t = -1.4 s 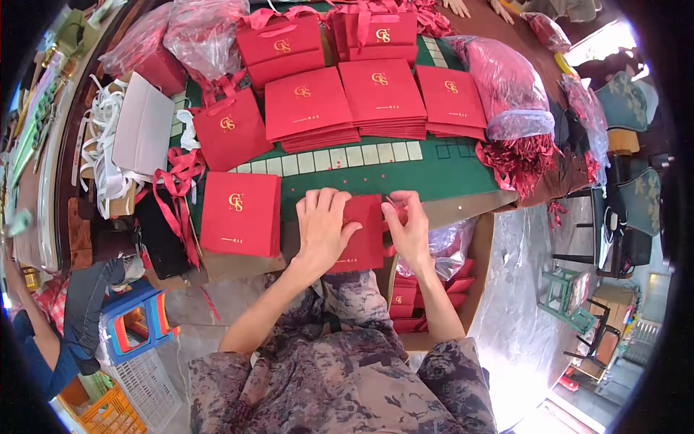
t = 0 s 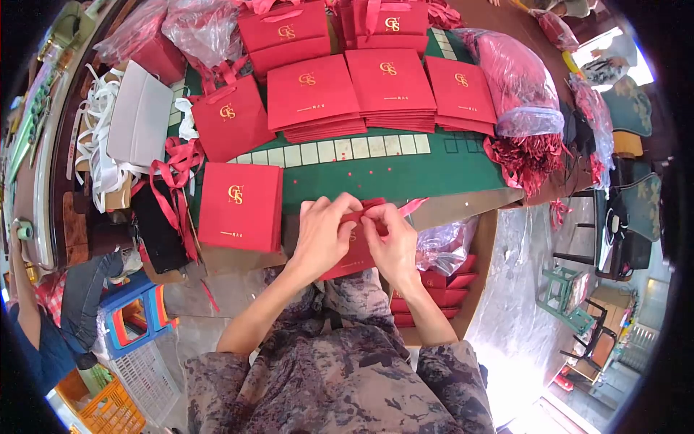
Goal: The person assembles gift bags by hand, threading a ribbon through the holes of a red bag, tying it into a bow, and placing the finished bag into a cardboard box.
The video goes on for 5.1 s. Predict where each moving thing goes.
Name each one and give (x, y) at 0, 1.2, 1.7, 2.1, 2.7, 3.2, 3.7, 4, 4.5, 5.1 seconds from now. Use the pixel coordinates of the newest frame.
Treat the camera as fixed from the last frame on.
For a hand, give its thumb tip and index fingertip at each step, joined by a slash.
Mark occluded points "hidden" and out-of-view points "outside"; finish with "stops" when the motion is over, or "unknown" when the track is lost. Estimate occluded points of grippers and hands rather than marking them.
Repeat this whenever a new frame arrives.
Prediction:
red gift bag with gold logo: (349, 239) (340, 249) (338, 237) (335, 242) (332, 242) (339, 242) (347, 243) (350, 242) (353, 244) (351, 239)
red satin ribbon: (403, 212) (376, 222) (376, 217) (374, 210) (345, 221) (368, 207) (371, 214) (369, 214) (369, 216) (372, 207)
left hand: (350, 224)/(356, 209) (350, 241)/(351, 237) (340, 215)/(334, 203) (356, 239)/(354, 214) (337, 250)/(332, 230) (315, 236)/(311, 217) (316, 239)/(320, 224) (318, 234)/(323, 223) (317, 235)/(325, 225) (323, 231)/(328, 219)
right hand: (365, 221)/(372, 213) (381, 183)/(382, 178) (418, 203)/(421, 191) (405, 237)/(400, 226) (361, 254)/(362, 247) (342, 227)/(339, 218) (350, 235)/(350, 228) stops

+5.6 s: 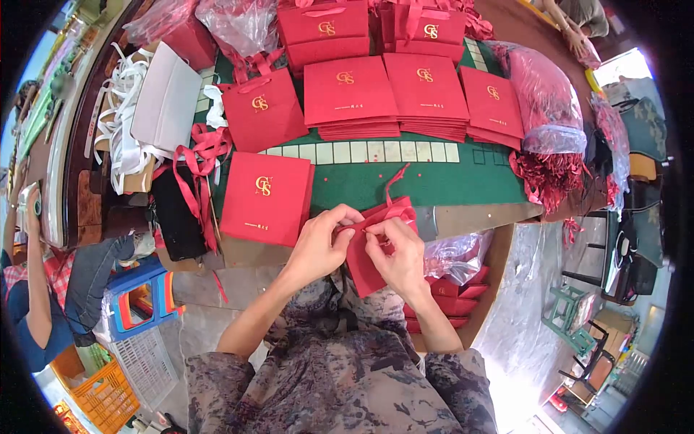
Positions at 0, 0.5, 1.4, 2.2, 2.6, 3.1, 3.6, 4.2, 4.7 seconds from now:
red gift bag with gold logo: (378, 243) (382, 243) (383, 246) (372, 250) (373, 260) (377, 260) (378, 261) (384, 256) (391, 252)
red satin ribbon: (397, 212) (395, 210) (404, 215) (397, 249) (393, 231) (398, 225) (392, 217) (391, 209) (416, 189)
left hand: (350, 229)/(357, 218) (348, 228)/(356, 218) (354, 231)/(359, 220) (359, 248)/(367, 242) (367, 246)/(365, 240) (371, 216)/(361, 217) (372, 208)/(365, 211) (381, 229)/(360, 195) (374, 263)/(364, 244)
right hand: (371, 238)/(376, 233) (364, 234)/(366, 230) (365, 237)/(370, 232) (374, 237)/(369, 232) (378, 202)/(377, 203) (419, 188)/(430, 194) (395, 195)/(396, 194) (404, 188)/(395, 191) (435, 158)/(426, 159)

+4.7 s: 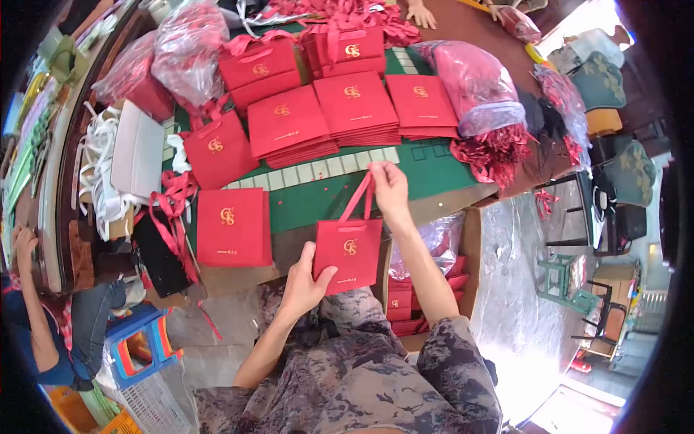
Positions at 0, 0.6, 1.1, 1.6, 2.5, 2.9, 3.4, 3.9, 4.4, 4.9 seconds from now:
red gift bag with gold logo: (348, 255) (304, 216) (330, 241) (324, 244) (331, 235) (327, 243) (322, 247) (323, 248) (328, 252) (337, 253)
red satin ribbon: (362, 195) (343, 181) (347, 188) (323, 188) (323, 178) (315, 185) (305, 194) (307, 195) (308, 197) (313, 200)
red satin ribbon: hidden hidden (462, 156) (453, 167) (424, 236) (396, 240) (362, 243) (356, 244) (349, 237) (357, 242)
left hand: (334, 267)/(321, 252) (285, 233)/(280, 216) (351, 287)/(354, 245) (339, 277)/(327, 232) (343, 232)/(331, 192) (336, 228)/(325, 201) (319, 229)/(321, 217) (319, 231)/(322, 222) (328, 228)/(326, 223) (341, 231)/(331, 222)
right hand: (373, 163)/(366, 167) (462, 157)/(470, 151) (452, 172)/(452, 168) (429, 199)/(431, 197) (383, 255)/(384, 247) (357, 219)/(355, 209) (344, 233)/(343, 225) (341, 232)/(339, 225) (338, 233)/(339, 226) (403, 179)/(418, 163)

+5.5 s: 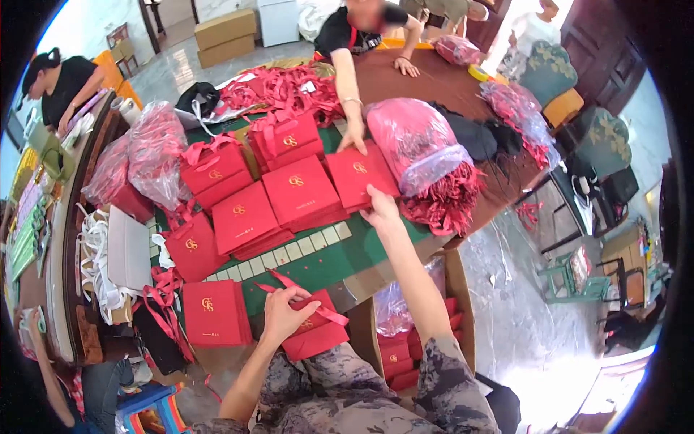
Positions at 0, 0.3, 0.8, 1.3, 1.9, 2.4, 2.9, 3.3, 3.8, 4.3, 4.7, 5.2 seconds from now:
red gift bag with gold logo: (310, 325) (312, 325) (302, 324) (306, 337) (299, 328) (296, 320) (298, 321) (285, 318) (285, 318) (285, 318) (290, 321) (303, 319)
red satin ribbon: (283, 281) (283, 278) hidden hidden (282, 282) (277, 271) (273, 269) (268, 277) (268, 277) (268, 277) (269, 276) (279, 278)
red satin ribbon: (329, 315) (331, 315) (329, 326) (328, 340) (306, 316) (304, 303) (332, 320) (296, 326) (289, 314) (290, 312) (291, 307) (301, 302)
small stack of flat red gift bags: (362, 176) (348, 149) hidden hidden hidden hidden (372, 71) stops
left hand: (315, 304)/(305, 298) (307, 300)/(300, 295) (295, 298)/(292, 295) (303, 325)/(306, 320) (300, 308)/(298, 303) (292, 291)/(291, 288) (291, 293)/(286, 287) (307, 334)/(305, 318) (311, 337)/(309, 329) (300, 342)/(302, 333) (269, 320)/(262, 302) (279, 321)/(274, 308)
right hand: (365, 182)/(366, 180) (355, 156)/(363, 177) (296, 290)/(293, 280) (308, 316)/(305, 313) (304, 262)/(306, 262) (312, 315)/(317, 306) (358, 337)/(365, 335) (312, 333)/(313, 326) (303, 340)/(298, 330) (302, 337)/(298, 331) (300, 326)/(301, 323) (298, 316)/(299, 312)

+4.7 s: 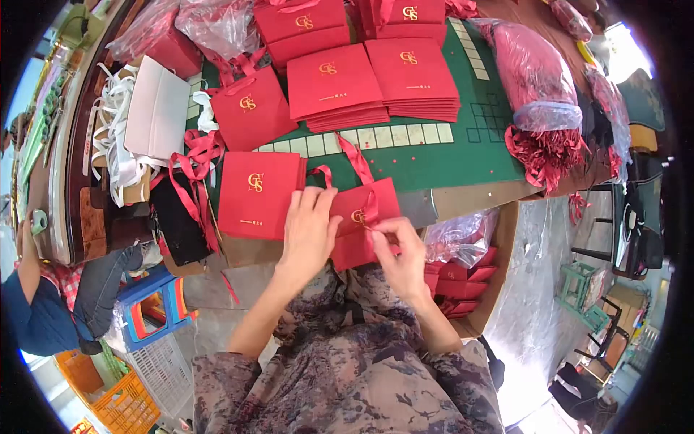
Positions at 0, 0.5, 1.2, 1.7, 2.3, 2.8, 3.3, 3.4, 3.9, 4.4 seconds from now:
red gift bag with gold logo: (361, 224) (376, 225) (376, 225) (377, 221) (381, 221) (371, 233) (380, 238) stops
red satin ribbon: (356, 161) (366, 166) (368, 168) (363, 165) (367, 166) (371, 172) (371, 173) (370, 172) (373, 172) (366, 162)
red satin ribbon: (371, 207) (381, 204) (378, 204) (377, 200) (383, 197) (397, 214) (384, 233) (385, 224) (386, 205) (379, 211)
left hand: (335, 218)/(334, 192) (345, 221)/(346, 203) (340, 215)/(347, 206) (340, 214)/(347, 205) (352, 215)/(357, 206) (361, 223)/(364, 206) (362, 235)/(373, 224) (364, 230)/(370, 223) (364, 204)/(352, 203) (358, 194)/(352, 199)
right hand: (375, 235)/(379, 231) (371, 219)/(376, 215) (358, 225)/(366, 224) (353, 222)/(362, 218) (358, 218)/(365, 216) (387, 207)/(385, 197) (373, 217)/(372, 213) (369, 208)/(368, 207) (400, 162)/(403, 160) (370, 181)/(372, 179)

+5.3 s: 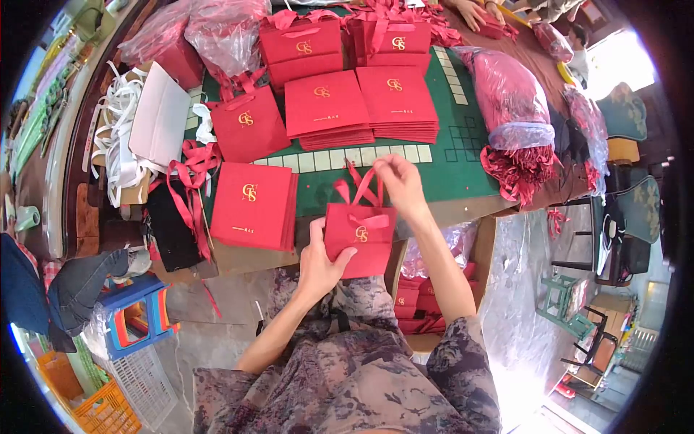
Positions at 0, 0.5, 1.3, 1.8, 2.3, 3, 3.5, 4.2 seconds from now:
red gift bag with gold logo: (359, 240) (339, 259) (246, 122) stops
red satin ribbon: (356, 182) (352, 186) (237, 84) stops
red satin ribbon: (370, 206) (337, 191) (241, 91) stops
red gift bag with gold logo: (252, 204) (252, 204) (250, 205) (293, 202) (366, 216) stops
red satin ribbon: hidden hidden hidden hidden hidden (480, 180) (417, 197) (432, 184)
left hand: (354, 249)/(329, 218) (325, 266)/(307, 228) (230, 125)/(210, 115) (271, 180)/(265, 158) (341, 200)/(337, 182) (357, 208)/(360, 187) (355, 206)/(354, 182) (366, 205)/(358, 176)
right hand: (376, 162)/(373, 164) (351, 156)/(347, 154) (281, 196)/(290, 163) (330, 185)/(337, 164) (449, 190)/(453, 180) (463, 187)/(468, 183) (412, 203)/(415, 198) (398, 183)/(400, 183)

